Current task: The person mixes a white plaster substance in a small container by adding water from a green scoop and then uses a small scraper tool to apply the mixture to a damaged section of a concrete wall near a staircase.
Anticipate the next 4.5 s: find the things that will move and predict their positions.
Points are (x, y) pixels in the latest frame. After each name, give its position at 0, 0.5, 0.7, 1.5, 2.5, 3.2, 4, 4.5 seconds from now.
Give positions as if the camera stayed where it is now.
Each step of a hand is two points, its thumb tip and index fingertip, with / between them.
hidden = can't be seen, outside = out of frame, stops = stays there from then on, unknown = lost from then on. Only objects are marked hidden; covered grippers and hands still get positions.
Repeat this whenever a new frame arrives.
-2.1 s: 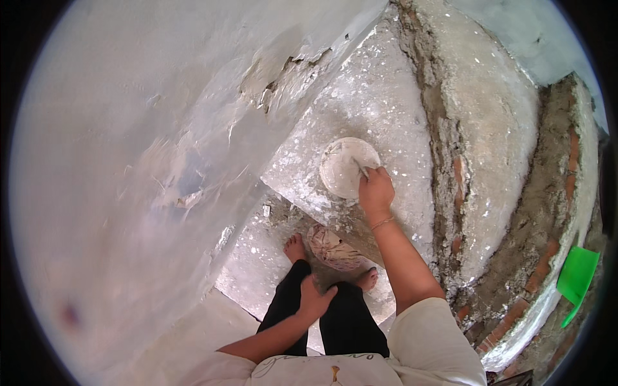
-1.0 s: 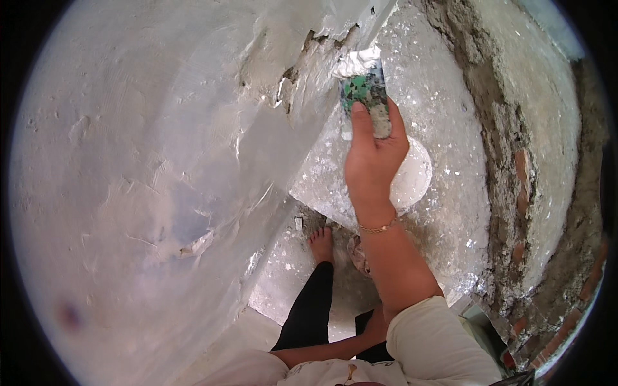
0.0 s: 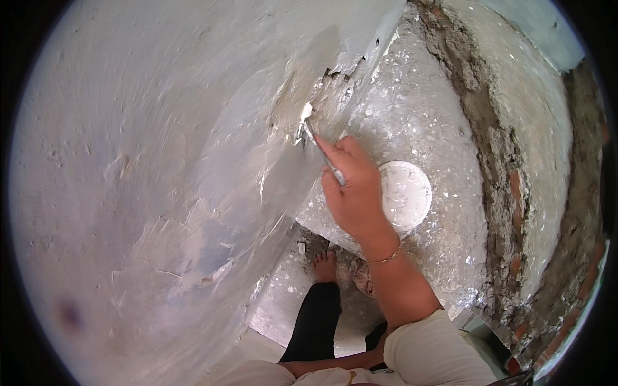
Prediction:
small green-patterned scraper: (322, 151) (319, 147) (330, 155) (303, 159) (386, 116) (379, 70) (354, 144) (343, 107)
left hand: (342, 243)/(336, 237) (336, 242)/(332, 236) (330, 244)/(326, 238) (332, 247)/(327, 241) (388, 296)/(379, 287) (419, 329)/(412, 318) stops
right hand: (330, 171)/(324, 139) (329, 152)/(320, 122) (343, 170)/(335, 145) (312, 187)/(299, 149) (384, 134)/(384, 111) (383, 83)/(384, 61) (354, 152)/(348, 128) (349, 123)/(350, 106)

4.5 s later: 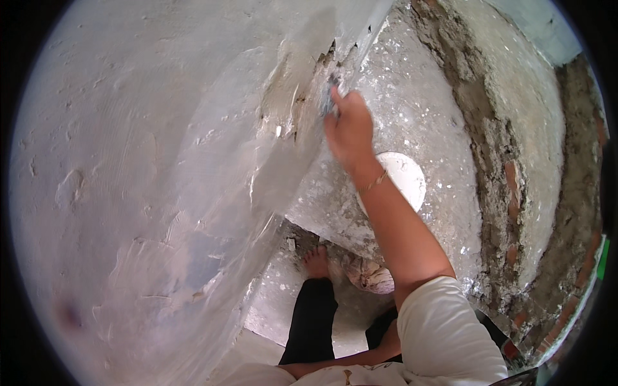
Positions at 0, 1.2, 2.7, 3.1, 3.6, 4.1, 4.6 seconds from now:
small green-patterned scraper: (330, 97) (426, 196) (407, 185) (414, 187) (426, 208) (413, 190) (420, 190)
left hand: (414, 321)/(406, 310) (389, 301)/(378, 292) (362, 223)/(359, 213) (379, 229)/(361, 212) stops
right hand: (337, 114)/(337, 96) (433, 197)/(433, 185) (411, 184)/(409, 171) (415, 186)/(414, 171) (427, 204)/(431, 201) (416, 186)/(419, 180) (426, 187)/(425, 179)

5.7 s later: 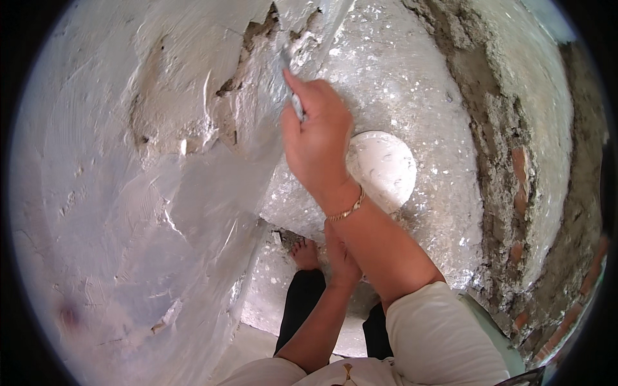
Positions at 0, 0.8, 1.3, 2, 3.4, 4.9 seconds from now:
small green-patterned scraper: (292, 85) (286, 82) (337, 56) (264, 104) (332, 52) (310, 141)
left hand: (355, 233)/(348, 214) (348, 228)/(351, 216) (347, 224)/(349, 211) (354, 237)/(354, 226) (348, 224)/(351, 213) (334, 232)/(342, 220)
right hand: (293, 106)/(288, 76) (288, 98)/(287, 77) (340, 54)/(342, 58) (268, 119)/(265, 107) (329, 70)/(326, 37) (305, 163)/(295, 127)

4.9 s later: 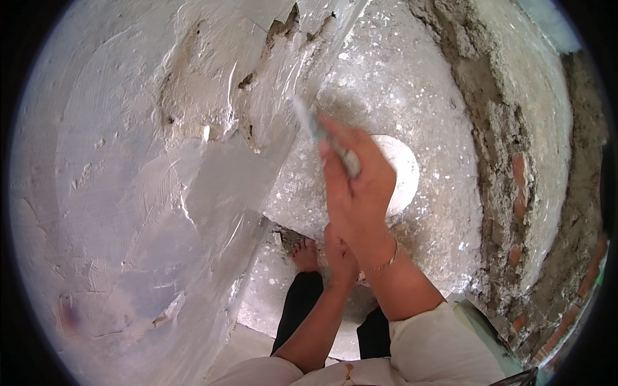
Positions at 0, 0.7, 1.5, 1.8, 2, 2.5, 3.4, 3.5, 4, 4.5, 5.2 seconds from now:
small green-patterned scraper: (326, 138) (266, 189) (328, 119) (267, 203) (325, 163) (335, 188) (336, 126) (263, 105) (272, 120) (429, 174) (428, 154)
left hand: (339, 232)/(347, 221) (334, 232)/(341, 218) (331, 231)/(338, 213) (324, 234)/(330, 214) (317, 238)/(323, 217) (279, 243)/(299, 226) unknown
right hand: (320, 159)/(313, 123) (273, 206)/(260, 180) (319, 151)/(326, 97) (282, 227)/(258, 191) (322, 164)/(312, 132) (331, 194)/(324, 166) (341, 146)/(332, 106) (291, 144)/(276, 96) (292, 167)/(267, 111) (428, 187)/(431, 172) (435, 151)/(432, 138)

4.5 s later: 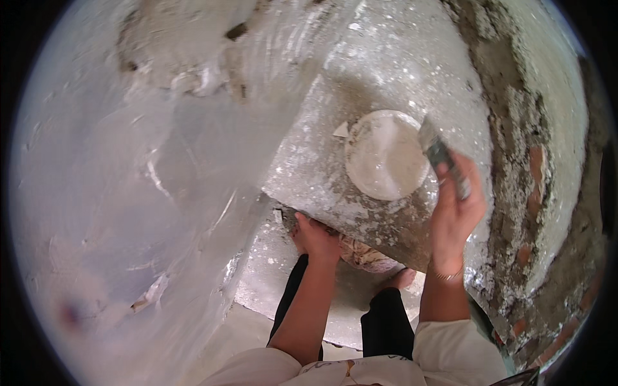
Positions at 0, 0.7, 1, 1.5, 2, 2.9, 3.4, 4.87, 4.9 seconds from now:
small green-patterned scraper: (440, 156) (439, 137) (434, 135) (436, 142) (393, 137) (404, 154) (411, 147) (362, 32) (372, 23)
left hand: (299, 214)/(319, 205) (331, 202)/(330, 182) (338, 197)/(334, 182) (334, 197)/(336, 183) (335, 198)/(336, 184) (333, 200)/(340, 183) (322, 202)/(327, 183) (270, 195)/(274, 212) (270, 195)/(274, 210)
right hand: (439, 170)/(443, 154) (447, 134)/(444, 119) (439, 132)/(437, 115) (436, 140)/(434, 127) (392, 156)/(392, 151) (403, 153)/(404, 137) (419, 141)/(417, 131) (372, 33)/(370, 24) (383, 23)/(379, 17)

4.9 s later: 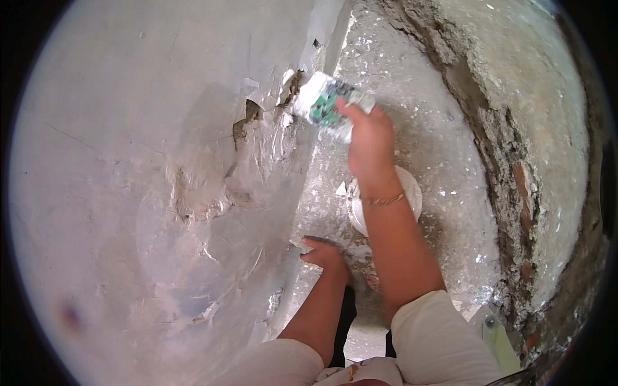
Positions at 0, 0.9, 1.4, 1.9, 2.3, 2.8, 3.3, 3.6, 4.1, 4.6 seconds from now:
small green-patterned scraper: (331, 106) (304, 93) (298, 102) (327, 94) (333, 114) (318, 114) (332, 99) (317, 137) (348, 149) (419, 180)
right hand: (338, 105)/(337, 96) (299, 104)/(305, 87) (296, 123)/(297, 99) (332, 108)/(331, 87) (335, 126)/(337, 115) (322, 107)/(320, 102) (329, 107)/(330, 86) (327, 153)/(316, 125) (358, 163)/(355, 146) (426, 178)/(425, 160)

